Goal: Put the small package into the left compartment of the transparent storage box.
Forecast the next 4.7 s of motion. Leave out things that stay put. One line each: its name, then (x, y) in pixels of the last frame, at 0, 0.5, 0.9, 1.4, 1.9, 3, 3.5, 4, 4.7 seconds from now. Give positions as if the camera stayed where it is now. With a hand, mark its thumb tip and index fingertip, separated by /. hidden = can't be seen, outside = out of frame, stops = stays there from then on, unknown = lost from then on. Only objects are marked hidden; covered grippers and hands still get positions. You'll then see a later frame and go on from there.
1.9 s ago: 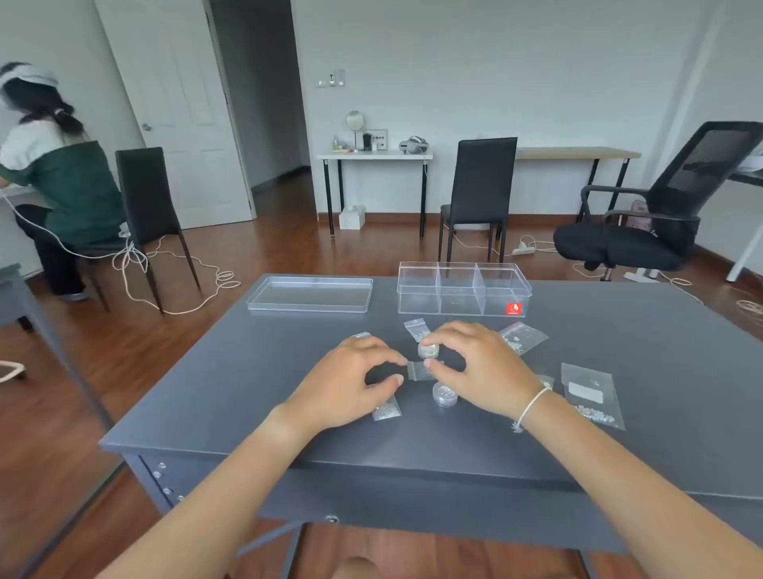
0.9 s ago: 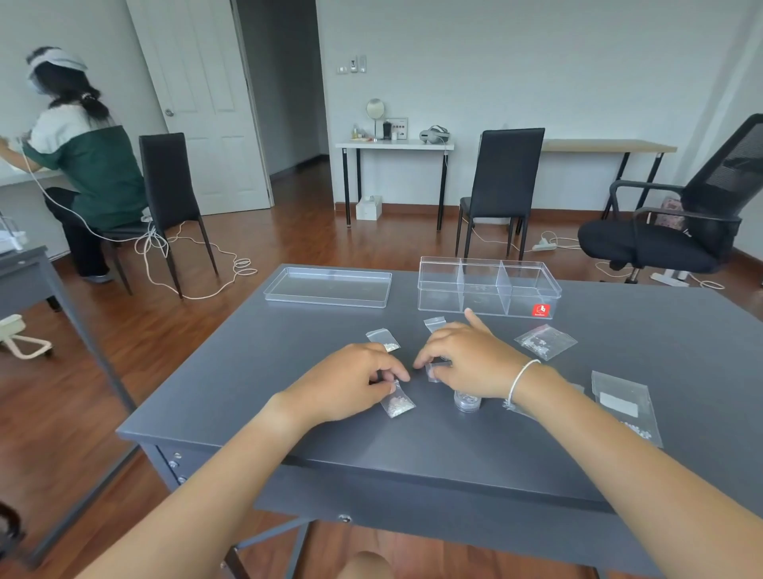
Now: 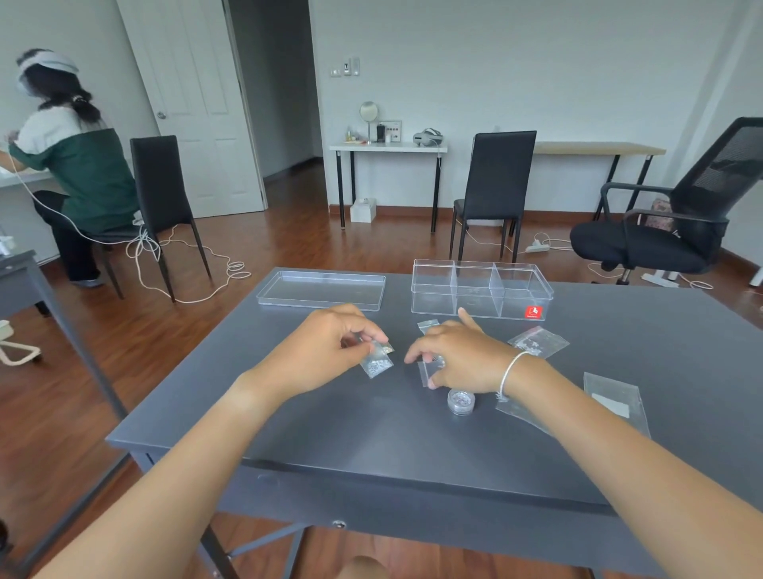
small bag of silver beads: (377, 361) (386, 331) (419, 279) (431, 272) (426, 291) stops
small bag of pink beads: (432, 370) (443, 345) (464, 307) (477, 295) (468, 294) (425, 300) stops
small bag of white beads: (377, 342) (377, 342) (377, 342) (377, 342) (377, 342) (378, 345) (378, 345) (378, 343) (404, 284)
small bag of clear gems: (429, 326) (429, 326) (429, 326) (429, 326) (429, 326) (429, 326) (429, 326) (433, 331) (450, 278)
left hand: (372, 344)/(393, 346) (382, 318)/(399, 314) (415, 267)/(426, 267) (429, 260)/(439, 264) (428, 268)/(440, 270) (382, 337)/(381, 333) (380, 341)/(381, 337) (377, 337)/(383, 335) (401, 278)/(406, 265)
right hand: (425, 375)/(405, 356) (433, 326)/(431, 330) (468, 295)/(470, 296) (486, 288)/(489, 286) (477, 283)/(477, 283) (442, 260)/(428, 265) (431, 323)/(421, 318) (428, 326)/(419, 320) (460, 270)/(452, 271)

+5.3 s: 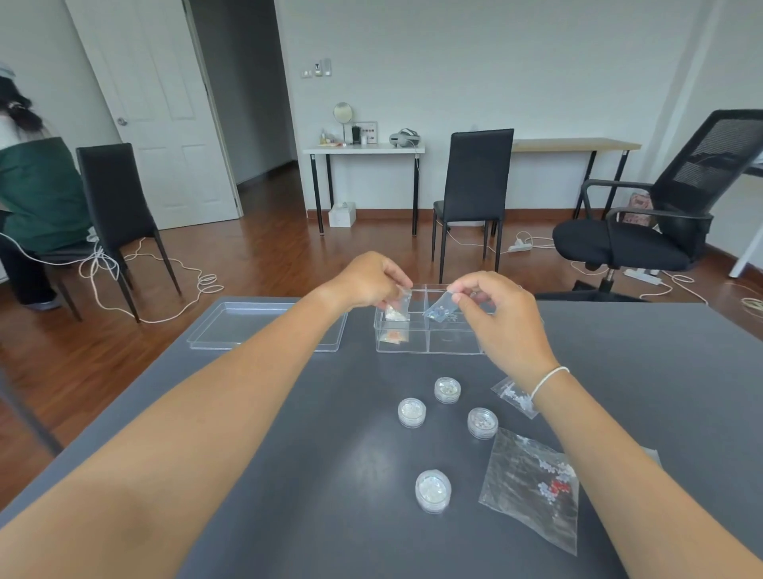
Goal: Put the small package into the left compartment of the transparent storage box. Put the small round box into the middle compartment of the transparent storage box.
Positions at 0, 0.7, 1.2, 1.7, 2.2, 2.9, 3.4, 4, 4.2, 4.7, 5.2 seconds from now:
small bag of white beads: (397, 307) (400, 322) (394, 328) (394, 328) hidden hidden hidden hidden hidden hidden hidden
small bag of clear gems: (442, 308) (441, 313) (440, 313) (419, 287) (402, 328) (402, 335) stops
small round clear jar: (411, 413) (411, 413) (411, 413) (411, 413) (411, 413) (411, 413) (412, 412) (422, 333) (443, 291) (443, 315) (437, 316)
small round clear jar: (447, 389) (447, 389) (447, 389) (447, 389) (447, 389) (447, 389) (449, 389) (484, 351) (491, 345) (504, 334) (500, 336)
left hand: (402, 294)/(411, 290) (410, 311)/(414, 307) (396, 297)/(408, 300) (380, 315)/(382, 295) (383, 321)/(382, 300) (390, 339)/(399, 318) (425, 434)/(431, 410) (429, 344)/(436, 330) (455, 299)/(459, 292) (447, 316)/(446, 313) (444, 304)/(447, 304)
right hand: (457, 295)/(447, 296) (457, 298)/(444, 299) (456, 298)/(443, 299) (433, 271)/(418, 266) (415, 299)/(399, 309) (437, 383)/(432, 362) (443, 395)/(442, 388) (479, 354)/(484, 352) (488, 347)/(487, 342) (498, 336)/(503, 332) (495, 336)/(499, 334)

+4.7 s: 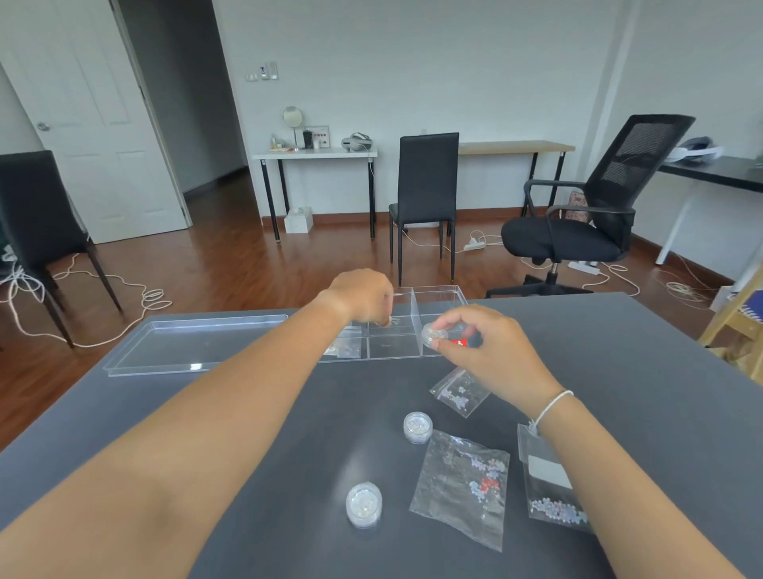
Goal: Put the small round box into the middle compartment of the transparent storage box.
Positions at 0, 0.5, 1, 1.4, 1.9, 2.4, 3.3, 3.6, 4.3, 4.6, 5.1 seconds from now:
small round clear jar: (434, 335) (431, 338) (407, 302) (395, 316) stops
small round clear jar: (364, 504) (364, 504) (364, 504) (364, 504) (364, 504) (364, 504) (362, 503) (366, 463) (379, 320) (378, 329) (377, 332)
small round clear jar: (417, 427) (417, 427) (417, 427) (417, 427) (417, 427) (417, 427) (421, 423) (424, 410) (427, 395) stops
left hand: (387, 320)/(386, 317) (383, 308)/(385, 308) (328, 330)/(332, 314) (322, 337)/(327, 324) (321, 338)/(328, 325) (327, 339)/(332, 320) (369, 532)/(389, 495) (371, 482)/(391, 460) (388, 321)/(389, 317) (387, 333)/(385, 327) (386, 338)/(385, 330)
right hand: (428, 338)/(430, 334) (425, 339)/(427, 337) (401, 300)/(403, 301) (391, 309)/(398, 312) (402, 307)/(403, 311) (402, 381)/(402, 379) (415, 433)/(407, 420) (420, 421)/(418, 412) (420, 405)/(420, 394) stops

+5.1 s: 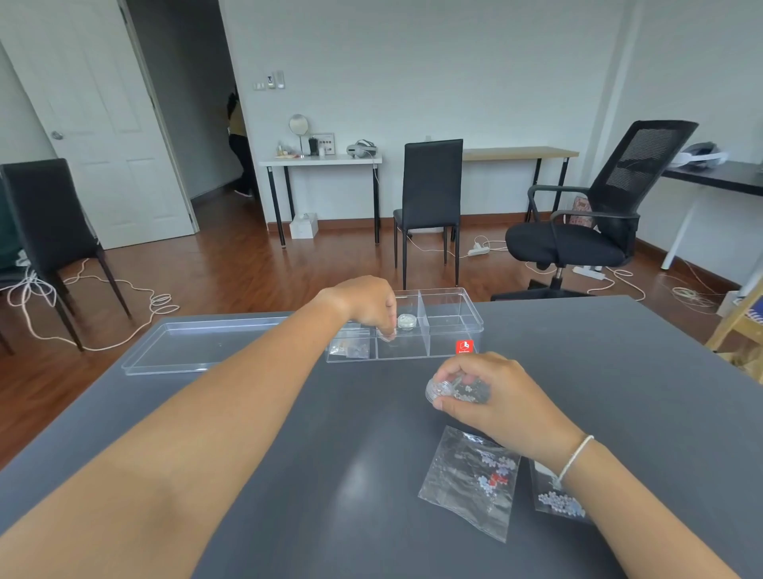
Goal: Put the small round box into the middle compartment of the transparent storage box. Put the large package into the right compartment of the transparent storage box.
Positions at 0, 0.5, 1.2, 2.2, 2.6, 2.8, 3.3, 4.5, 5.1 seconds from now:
small round clear jar: (439, 392) (439, 391) (412, 308) (411, 336) stops
medium zip bag of pale beads: (472, 390) (472, 390) (472, 390) (472, 390) (472, 390) (472, 390) (473, 389) (490, 288) (460, 325)
large bag of red and lilac beads: (471, 481) (471, 481) (471, 481) (471, 481) (471, 481) (471, 481) (471, 480) (448, 416) (428, 345)
left hand: (394, 339)/(393, 331) (391, 314)/(394, 319) (338, 337)/(342, 323) (333, 335)/(338, 326) (378, 337)/(388, 326) (447, 401)/(457, 391) (464, 464)/(473, 425) (432, 383)/(440, 375) (398, 320)/(405, 313)
right hand: (429, 401)/(432, 390) (429, 400)/(432, 390) (409, 310)/(410, 309) (413, 306)/(408, 315) (478, 356)/(481, 354) (477, 378)/(493, 376) (477, 390)/(495, 378) (515, 278)/(519, 273) (477, 303)/(454, 295)

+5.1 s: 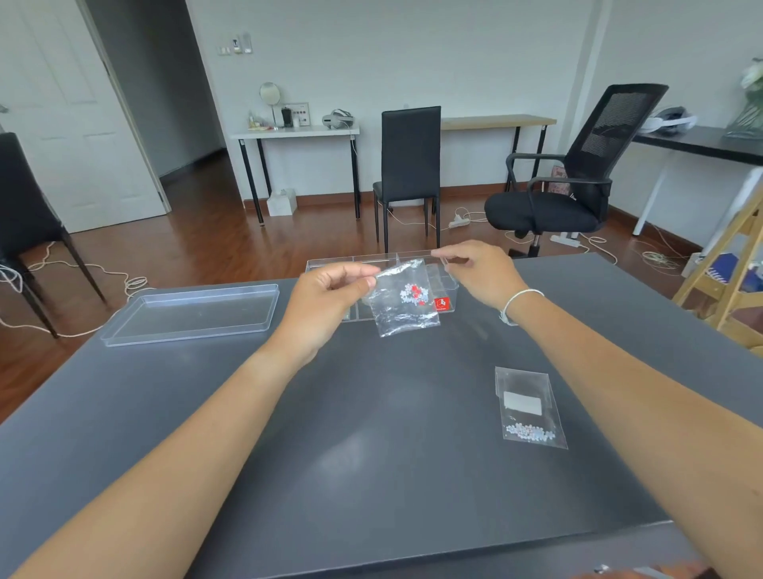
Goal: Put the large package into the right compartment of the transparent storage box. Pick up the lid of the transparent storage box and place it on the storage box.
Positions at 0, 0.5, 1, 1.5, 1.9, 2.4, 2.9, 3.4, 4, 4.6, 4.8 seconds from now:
medium zip bag of pale beads: (436, 284) (429, 299) (429, 299) (429, 299) (429, 299) hidden hidden hidden hidden hidden hidden
large bag of red and lilac beads: (403, 297) (409, 246) (419, 264) (419, 265) (423, 277) (420, 286) (420, 286) (420, 286) hidden hidden hidden
large bead bag with white label: (528, 407) (528, 407) (529, 406) (527, 400) (529, 369) (463, 255) (427, 259) (425, 279) stops
clear rectangular plastic lid: (194, 314) (194, 314) (194, 314) (194, 314) (194, 314) (194, 314) (194, 314) (194, 314) (194, 314) (187, 318) (178, 306)
left hand: (375, 278)/(380, 269) (387, 225)/(392, 217) (397, 244)/(405, 242) (398, 240)/(406, 237) (403, 251)/(408, 252) (362, 252)/(366, 247) (315, 300)/(314, 283) (301, 296)/(300, 279) (140, 346)/(145, 328) (105, 336)/(116, 335) (79, 316)/(94, 313)
right hand: (452, 262)/(429, 255) (488, 381)/(479, 357) (494, 402)/(486, 370) (493, 375)/(480, 351) (505, 329)/(487, 317) (479, 230)/(466, 214) (438, 236)/(418, 228) (424, 255)/(405, 253) (253, 325)/(237, 314) (254, 327)/(241, 332) (252, 313)/(236, 317)

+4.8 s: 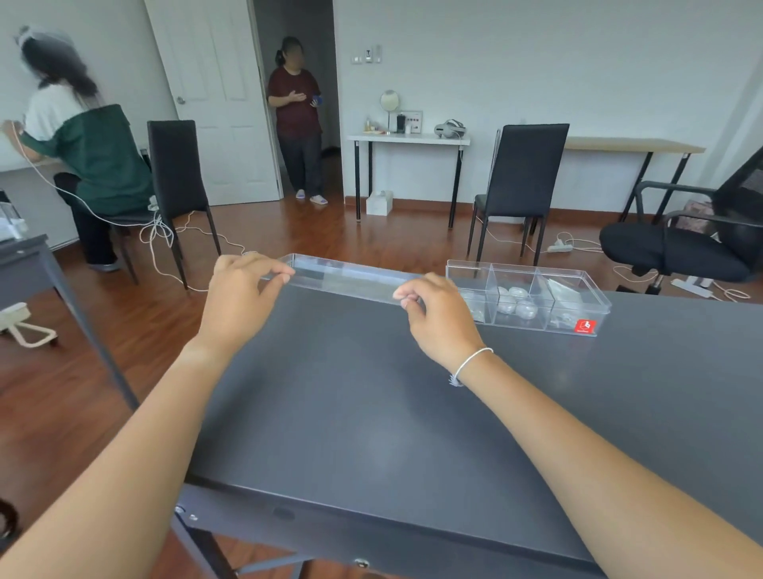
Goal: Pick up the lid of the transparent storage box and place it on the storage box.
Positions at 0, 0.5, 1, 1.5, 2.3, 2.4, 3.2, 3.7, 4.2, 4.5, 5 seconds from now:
clear rectangular plastic lid: (346, 281) (441, 248) (532, 248) (537, 241) (534, 249) (531, 253) (520, 275) (519, 279) stops
left hand: (281, 274)/(289, 274) (372, 257)/(379, 227) (448, 254)/(458, 237) (455, 235)/(460, 219) (472, 277)/(452, 233) (472, 284)/(449, 236) (467, 288)/(451, 258) (468, 287)/(452, 260) (469, 290)/(458, 264) (469, 292)/(460, 267) (468, 299)/(454, 269)
right hand: (413, 298)/(397, 299) (544, 256)/(523, 253) (650, 245)/(631, 242) (642, 258)/(661, 199) (627, 272)/(632, 256) (621, 275)/(627, 256) (601, 295)/(605, 277) (599, 296)/(603, 280) (598, 298)/(601, 279) (596, 301)/(601, 282) (592, 306)/(597, 286)

